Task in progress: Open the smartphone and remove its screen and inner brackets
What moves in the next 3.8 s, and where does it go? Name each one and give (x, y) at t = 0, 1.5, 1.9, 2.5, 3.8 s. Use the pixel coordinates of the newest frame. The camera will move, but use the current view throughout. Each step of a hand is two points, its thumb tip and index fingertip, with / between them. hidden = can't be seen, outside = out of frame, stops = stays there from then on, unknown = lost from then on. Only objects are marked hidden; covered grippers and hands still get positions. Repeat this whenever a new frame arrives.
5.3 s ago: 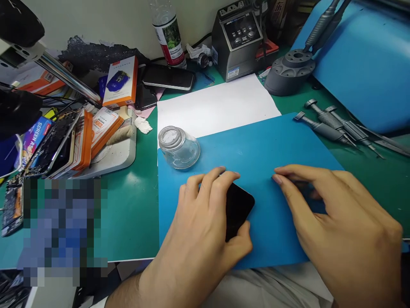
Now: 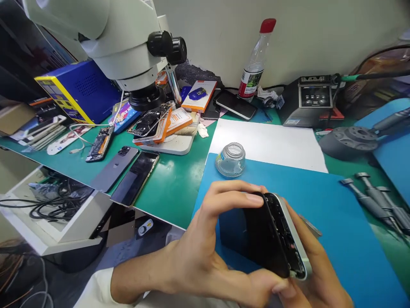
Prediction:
smartphone with black screen and pale frame: (259, 235) (261, 227) (257, 216) (256, 211) (236, 221)
left hand: outside/(270, 197) (241, 201)/(251, 174) (243, 184)/(265, 178) (282, 254)/(238, 161) (207, 224)/(217, 198)
right hand: (281, 250)/(287, 206) (303, 212)/(283, 183) unknown

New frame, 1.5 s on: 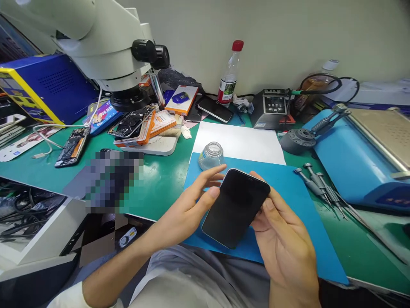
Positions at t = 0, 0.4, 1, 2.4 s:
smartphone with black screen and pale frame: (235, 208) (232, 201) (231, 196) (217, 209)
left hand: (219, 189)/(226, 166) (220, 175)/(239, 170) (249, 224)/(216, 157) (192, 216)/(200, 191)

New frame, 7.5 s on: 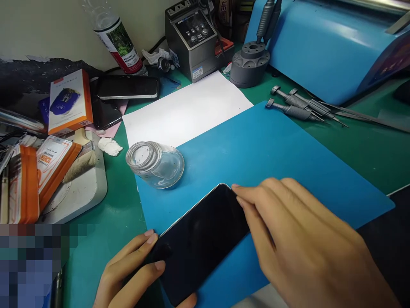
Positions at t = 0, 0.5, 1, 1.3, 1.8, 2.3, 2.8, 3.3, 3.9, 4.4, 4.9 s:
smartphone with black screen and pale frame: hidden hidden (200, 240) (202, 239) (201, 237) (200, 239) (199, 240) (204, 233) (207, 228) stops
thin metal pry blade: hidden (237, 190) (240, 191) (237, 189) (232, 185) (241, 186) (271, 179) (270, 180) (269, 179) hidden hidden
right hand: (245, 196)/(238, 204) (243, 179)/(238, 187) (236, 179)/(230, 181) (235, 182)/(229, 187) (231, 180)/(224, 181) (243, 181)/(231, 174) (272, 179)/(257, 166) (273, 184)/(260, 168) (272, 184)/(258, 168) (245, 232)/(223, 165) (237, 227)/(214, 174)

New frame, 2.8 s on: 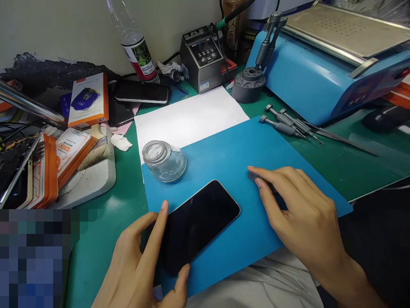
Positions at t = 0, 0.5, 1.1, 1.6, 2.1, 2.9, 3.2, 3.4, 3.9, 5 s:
smartphone with black screen and pale frame: (194, 227) (199, 222) (202, 217) (202, 215) (202, 214) (201, 214) (201, 215) (201, 214) (201, 215) (197, 219)
left hand: (173, 246)/(164, 202) (198, 236)/(189, 196) (197, 228)/(191, 196) (189, 229)/(195, 213) (189, 229)/(193, 214) (194, 230)/(191, 219) (194, 230)/(187, 219) (196, 232)/(187, 220) (199, 234)/(187, 220) (191, 232)/(187, 192)
right hand: (259, 181)/(248, 169) (259, 186)/(249, 171) (259, 185)/(248, 171) (233, 219)/(220, 164) (227, 217)/(212, 172) (227, 216)/(212, 172) (226, 215)/(212, 172) (228, 214)/(213, 172) (227, 215)/(212, 173) (272, 229)/(261, 192)

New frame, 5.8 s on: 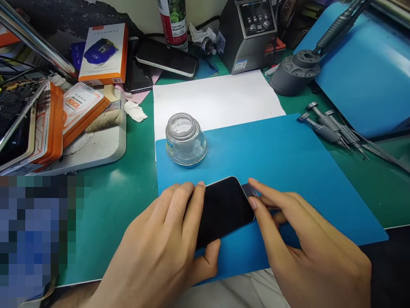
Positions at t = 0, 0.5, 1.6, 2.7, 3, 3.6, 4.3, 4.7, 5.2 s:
thin metal pry blade: (251, 192) hidden (250, 195) (251, 196) (251, 196) (249, 195) (259, 187) hidden hidden
left hand: (206, 223)/(204, 184) (205, 222)/(202, 185) (204, 225)/(203, 186) (204, 224)/(201, 183) (205, 223)/(202, 184) (204, 224)/(201, 183) (202, 224)/(202, 181) (220, 223)/(208, 181) (227, 229)/(209, 184)
right hand: (254, 199)/(248, 182) (250, 200)/(240, 190) (255, 191)/(245, 189) (255, 184)/(248, 191) (255, 181)/(249, 189) (251, 185)/(246, 189) (267, 178)/(256, 170) (268, 191)/(253, 164) (244, 228)/(237, 167)

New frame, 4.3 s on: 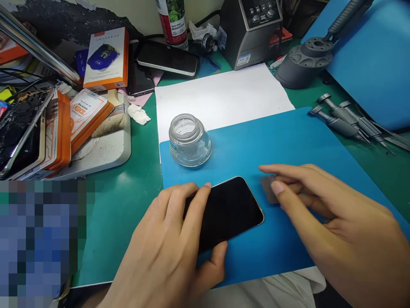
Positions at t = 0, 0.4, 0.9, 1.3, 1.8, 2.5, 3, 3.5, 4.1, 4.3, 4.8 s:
smartphone with black screen and pale frame: (218, 216) (221, 216) (227, 215) (230, 214) stops
left hand: (210, 228)/(208, 183) (229, 226)/(215, 183) (236, 233)/(216, 186) (229, 233)/(214, 188) (224, 234)/(215, 187) (216, 229)/(216, 186) (226, 229)/(216, 195) (226, 225)/(216, 203) (233, 228)/(213, 196) (231, 231)/(216, 189) (231, 226)/(219, 194)
right hand: (278, 179)/(265, 170) (280, 192)/(262, 164) (254, 232)/(244, 167) (258, 223)/(246, 173) (260, 212)/(245, 172) (259, 213)/(245, 172) (260, 217)/(246, 172) (260, 216)/(244, 172) (262, 216)/(245, 173) (261, 218)/(246, 174) (262, 220)/(247, 173)

